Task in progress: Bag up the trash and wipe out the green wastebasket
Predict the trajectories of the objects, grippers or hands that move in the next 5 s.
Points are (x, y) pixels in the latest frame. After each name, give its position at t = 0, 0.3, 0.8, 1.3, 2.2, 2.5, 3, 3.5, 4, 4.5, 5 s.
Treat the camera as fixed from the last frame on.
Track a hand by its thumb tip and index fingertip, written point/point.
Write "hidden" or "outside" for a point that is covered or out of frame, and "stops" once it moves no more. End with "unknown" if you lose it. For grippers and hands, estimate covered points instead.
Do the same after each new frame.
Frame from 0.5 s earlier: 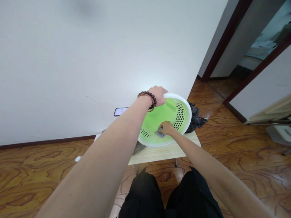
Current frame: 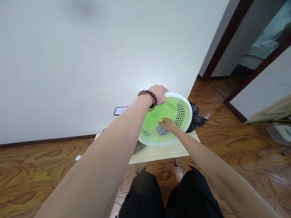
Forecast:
small grey wiping cloth: (161, 130) (160, 117) (158, 128) (159, 128) (160, 140) (163, 145) (160, 127) (164, 143) (157, 122) (158, 127) (162, 141)
right hand: (159, 122)/(163, 124) (159, 119)/(160, 115) (161, 127)/(157, 126) (162, 128)/(159, 127) (167, 147)/(158, 140) (173, 149)/(162, 143) (161, 132)/(156, 128) (170, 151)/(160, 145) (159, 125)/(156, 124) (159, 133)/(154, 127) (167, 152)/(158, 144)

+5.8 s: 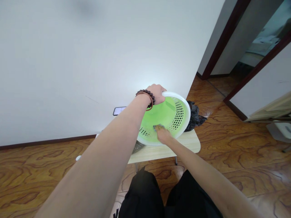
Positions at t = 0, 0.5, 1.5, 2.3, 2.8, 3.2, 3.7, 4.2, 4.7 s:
small grey wiping cloth: (158, 127) (168, 136) (169, 124) (166, 122) (157, 128) (163, 143) (158, 126) (160, 139) (157, 131)
left hand: (164, 100)/(165, 99) (162, 97)/(155, 93) (156, 98)/(155, 93) (161, 102)/(163, 97) (162, 100)/(165, 98) stops
right hand: (160, 133)/(155, 127) (171, 142)/(164, 136) (175, 128)/(170, 124) (168, 125)/(163, 122) (160, 133)/(154, 129) (170, 147)/(159, 143) (159, 133)/(154, 127) (165, 144)/(157, 139) (159, 137)/(153, 130)

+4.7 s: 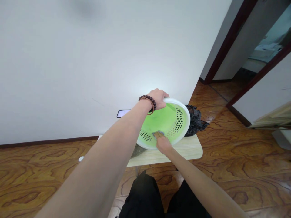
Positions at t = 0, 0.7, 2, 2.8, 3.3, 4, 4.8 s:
small grey wiping cloth: (158, 134) (157, 129) (158, 133) (152, 129) (158, 140) (158, 129) (172, 135)
left hand: (162, 105)/(168, 103) (162, 105)/(167, 102) (161, 105)/(167, 103) (161, 106)/(166, 104) (165, 106)/(167, 104) (165, 107)/(167, 106) (158, 103)/(163, 97)
right hand: (159, 140)/(154, 133) (162, 134)/(156, 129) (160, 139)/(156, 133) (159, 135)/(151, 128) (162, 149)/(153, 142) (159, 134)/(154, 130) (174, 141)/(168, 138)

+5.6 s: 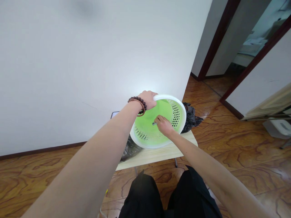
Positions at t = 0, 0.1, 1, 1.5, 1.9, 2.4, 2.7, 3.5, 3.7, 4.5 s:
small grey wiping cloth: (155, 123) (156, 127) (158, 134) (162, 133) (159, 129) (162, 148) (156, 127) (159, 137) (154, 127) (159, 130)
right hand: (159, 123)/(156, 122) (159, 126)/(157, 126) (159, 137)/(155, 134) (164, 135)/(161, 132) (161, 132)/(156, 128) (168, 156)/(159, 148) (163, 132)/(156, 126) (163, 142)/(158, 136) (157, 129)/(154, 129) (165, 134)/(159, 128)

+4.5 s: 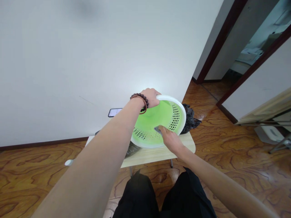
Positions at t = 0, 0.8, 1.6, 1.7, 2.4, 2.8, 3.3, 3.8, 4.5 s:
small grey wiping cloth: (158, 130) (151, 130) (155, 128) (154, 133) (155, 128) (158, 127) (159, 146) (157, 130) (156, 127)
left hand: (156, 103)/(161, 101) (157, 103)/(161, 101) (158, 103)/(162, 100) (158, 104)/(161, 101) (154, 108)/(153, 98) (153, 100)/(161, 88) (152, 104)/(157, 99) (149, 105)/(156, 100) (148, 105)/(154, 100)
right hand: (164, 134)/(158, 128) (154, 136)/(148, 131) (159, 132)/(152, 127) (159, 138)/(151, 133) (160, 131)/(153, 127) (163, 130)/(159, 128) (166, 150)/(156, 147) (160, 133)/(155, 130) (158, 129)/(154, 125)

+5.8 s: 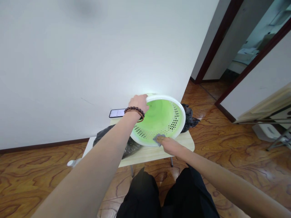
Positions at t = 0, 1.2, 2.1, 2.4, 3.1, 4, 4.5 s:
small grey wiping cloth: (159, 139) (162, 122) (155, 134) (160, 145) (154, 135) (163, 131) (155, 128)
left hand: (146, 105)/(147, 99) (148, 105)/(148, 100) (150, 104)/(150, 99) (149, 104)/(150, 99) (146, 105)/(147, 100) (152, 99)/(159, 95) (154, 100)/(158, 98)
right hand: (165, 144)/(155, 140) (168, 124)/(161, 121) (159, 137)/(155, 136) (169, 147)/(158, 143) (160, 141)/(151, 136) (169, 135)/(161, 131) (160, 130)/(154, 125)

